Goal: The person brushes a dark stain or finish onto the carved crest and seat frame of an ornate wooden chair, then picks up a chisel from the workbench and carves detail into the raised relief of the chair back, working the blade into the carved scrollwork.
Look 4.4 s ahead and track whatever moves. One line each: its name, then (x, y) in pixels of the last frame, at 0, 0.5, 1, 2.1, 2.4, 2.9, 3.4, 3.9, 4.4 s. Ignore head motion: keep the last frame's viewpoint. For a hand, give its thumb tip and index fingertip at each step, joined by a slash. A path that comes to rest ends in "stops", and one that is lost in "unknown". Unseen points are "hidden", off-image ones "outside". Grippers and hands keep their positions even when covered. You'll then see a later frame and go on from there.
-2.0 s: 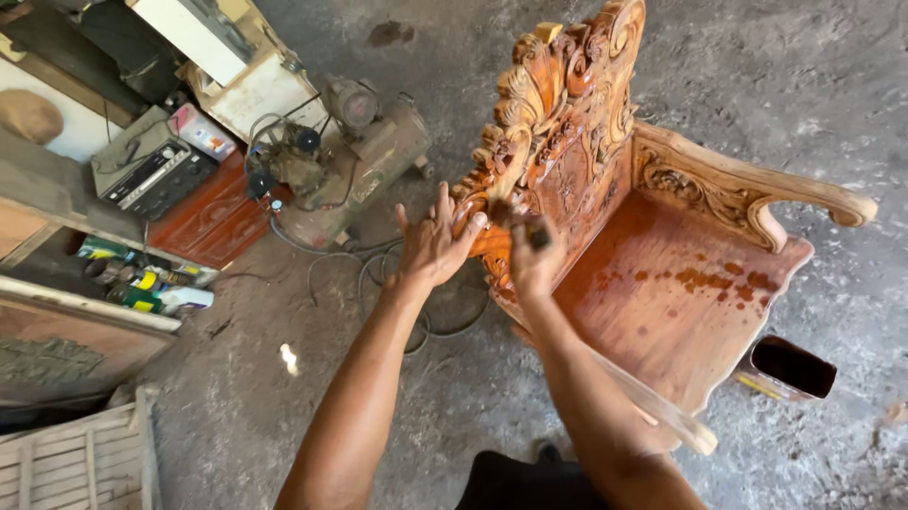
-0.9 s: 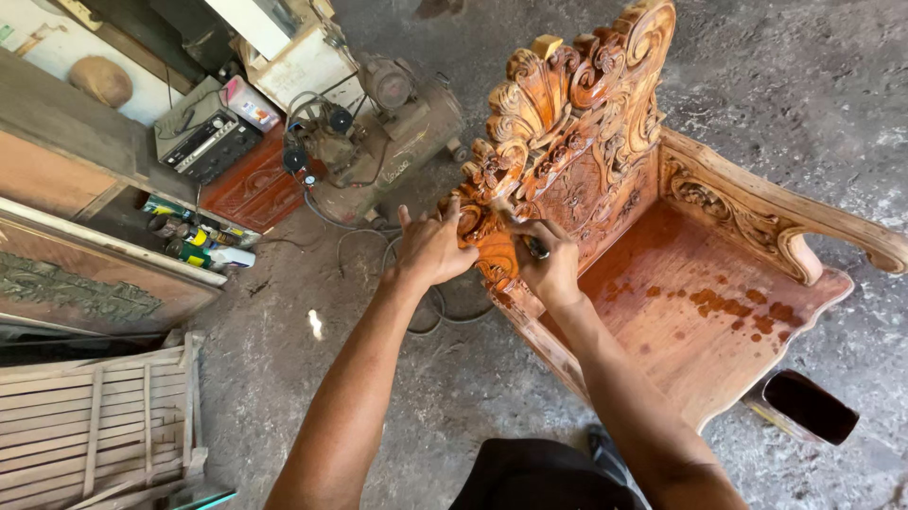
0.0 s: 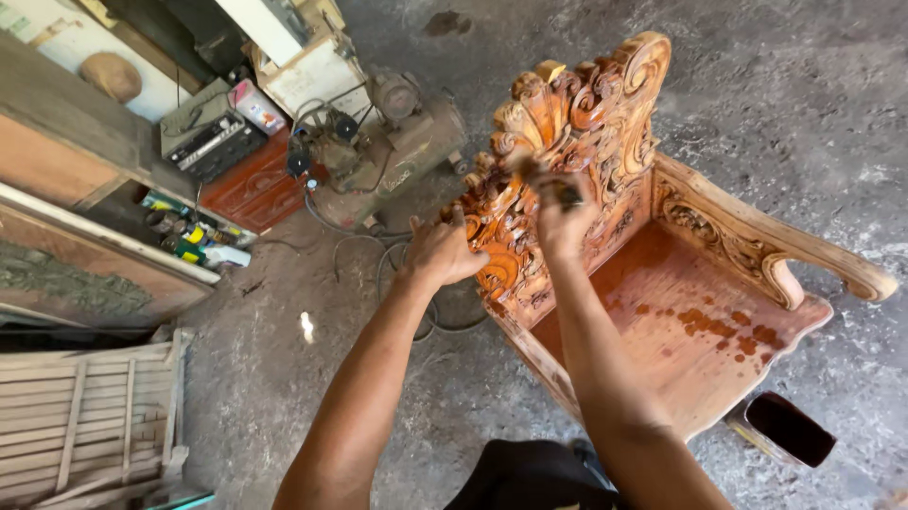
paintbrush with yellow handle: (548, 184) (548, 192) (584, 137) (588, 142) (559, 173) (614, 153) (546, 221) (555, 209) (538, 240)
left hand: (485, 253)/(450, 197) (482, 259)/(451, 207) (487, 259)/(452, 203) (484, 260)/(453, 199) (491, 258)/(462, 243) (492, 254)/(454, 218) (488, 253)/(453, 231) (490, 247)/(451, 197) (481, 261)/(450, 235)
right hand: (536, 186)/(532, 180) (548, 185)/(542, 182) (570, 133)/(570, 125) (590, 130)/(595, 122) (564, 148)/(563, 144) (604, 144)/(608, 146) (551, 203)/(550, 197) (545, 210)/(547, 203) (531, 231)/(531, 227)

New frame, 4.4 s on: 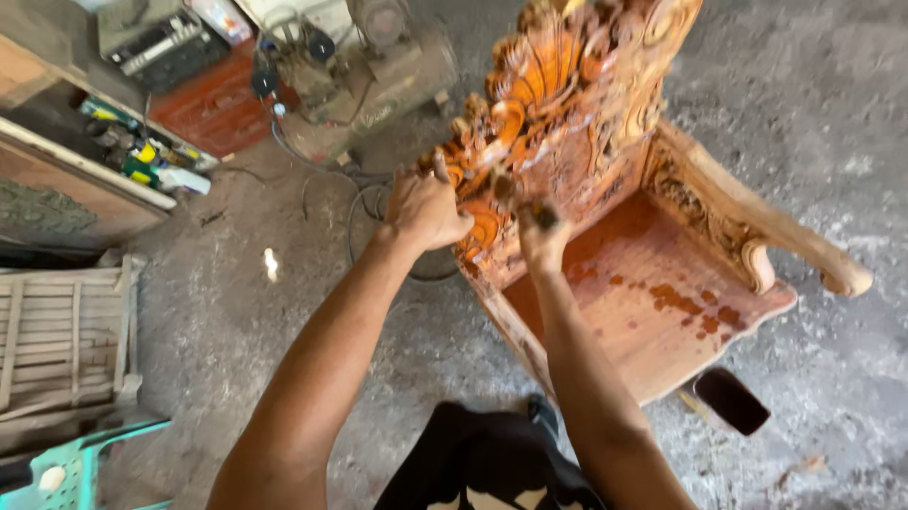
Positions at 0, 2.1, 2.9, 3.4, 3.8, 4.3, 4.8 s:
paintbrush with yellow handle: (525, 204) (732, 426) (768, 481) (684, 356) (645, 336) stops
left hand: (460, 219)/(428, 187) outside (430, 461)/(434, 451) (486, 494)/(482, 500) outside outside outside
right hand: (518, 191)/(519, 187) (696, 436)/(709, 441) (732, 501)/(741, 500) (668, 356)/(661, 346) (511, 418)/(501, 392) outside outside

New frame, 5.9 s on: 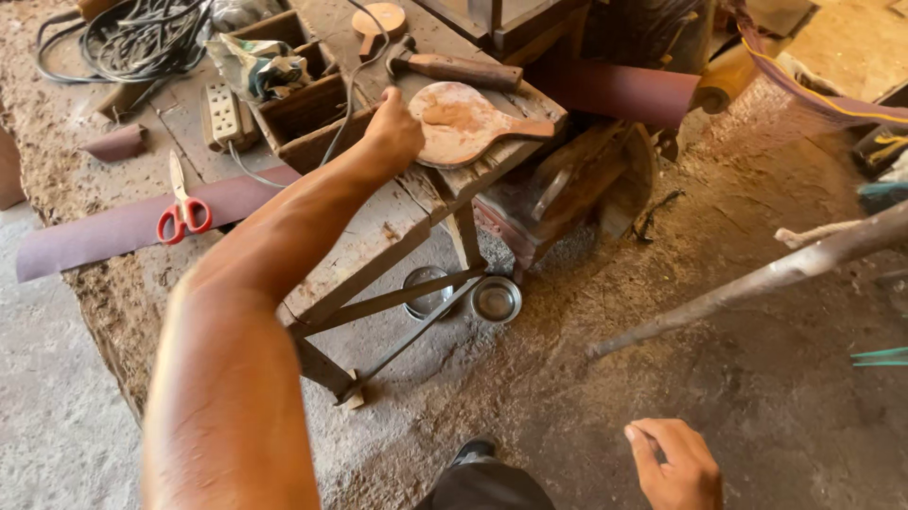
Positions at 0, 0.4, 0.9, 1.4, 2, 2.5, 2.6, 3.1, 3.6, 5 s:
chisel with dark wooden handle: hidden (459, 188) outside outside outside outside outside outside outside outside
left hand: (405, 147)/(398, 141) (446, 218)/(448, 178) outside outside outside outside outside unknown
right hand: (632, 433)/(636, 428) (650, 430)/(660, 420) outside outside outside outside outside outside outside outside

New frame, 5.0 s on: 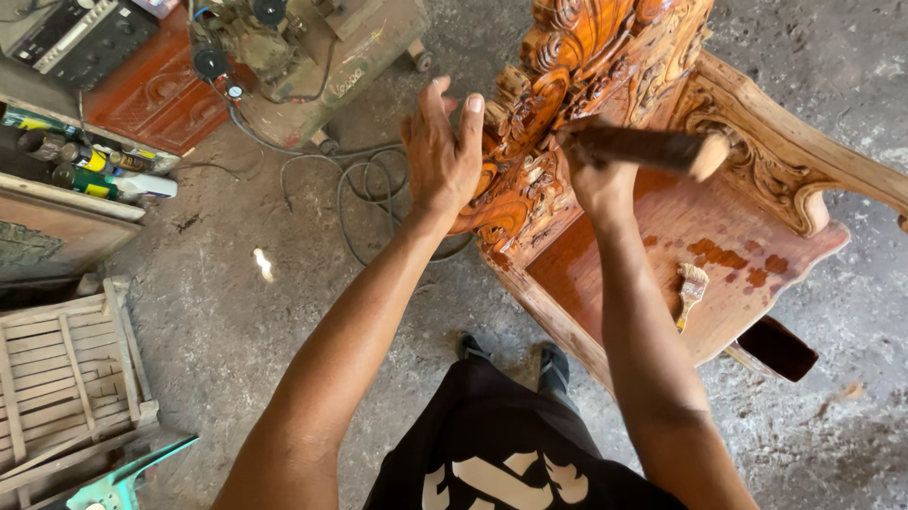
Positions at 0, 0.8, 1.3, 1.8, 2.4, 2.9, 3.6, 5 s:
chisel with dark wooden handle: (636, 147) (634, 137) (623, 155) (631, 119) (601, 167) (636, 140) (650, 120) (594, 167)
right hand: (569, 125)/(567, 124) (553, 139)/(555, 139) (552, 142)/(555, 141) (547, 139)/(538, 137) (534, 149)/(537, 145) (537, 135)/(533, 131) (539, 119)/(544, 116) (535, 126)/(537, 125)

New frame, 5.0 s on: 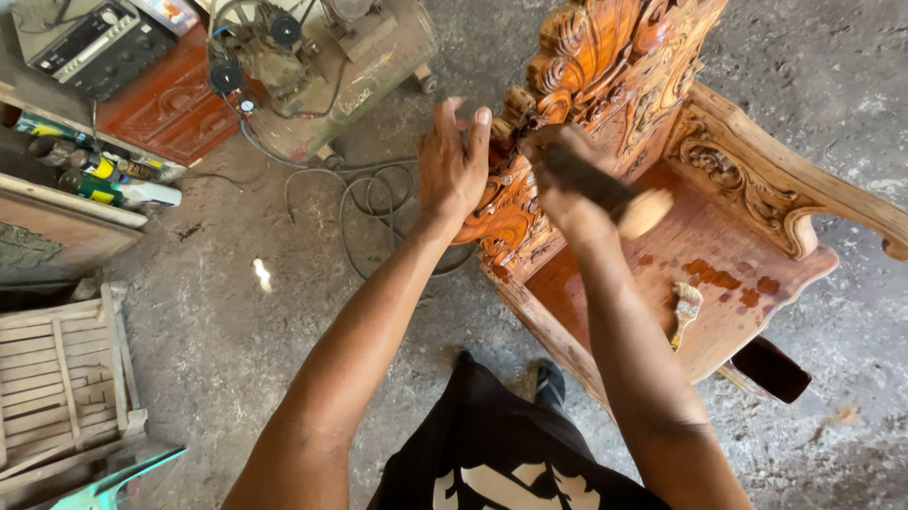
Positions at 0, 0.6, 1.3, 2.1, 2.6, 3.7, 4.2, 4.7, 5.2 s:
chisel with dark wooden handle: (593, 181) (632, 183) (629, 189) (632, 195) (651, 168) (653, 166) (663, 170) (655, 166) (645, 178)
right hand: (538, 142)/(540, 141) (546, 144)/(552, 141) (550, 140)/(555, 137) (549, 149)/(552, 143) (557, 137)/(566, 133) (552, 139)/(560, 133) (561, 139)/(570, 133) (555, 139)/(562, 130) (548, 138)/(555, 131)

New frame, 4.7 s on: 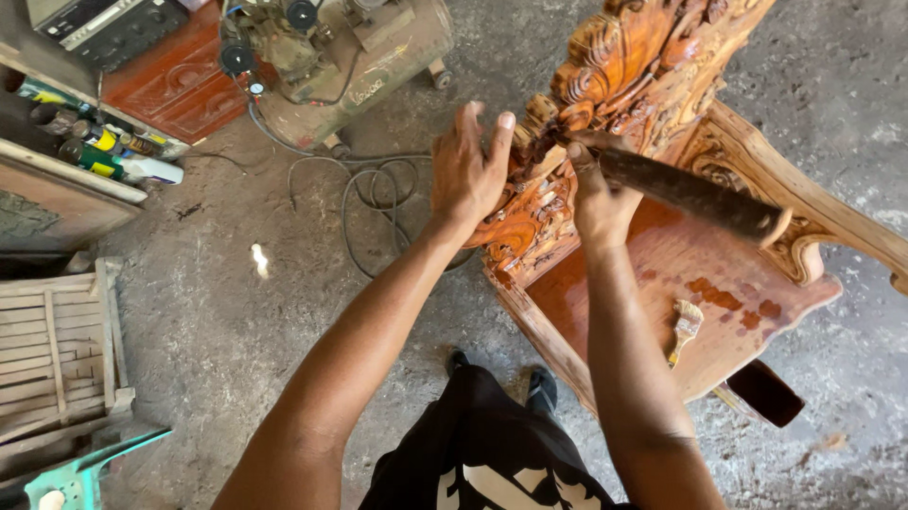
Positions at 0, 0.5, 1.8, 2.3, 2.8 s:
chisel with dark wooden handle: (674, 186) (664, 197) (747, 21) (747, 31) (742, 18)
right hand: (573, 150)/(581, 141) (567, 149)/(576, 142) (633, 64)/(636, 69) (632, 71)/(628, 76) (623, 71)/(622, 90)

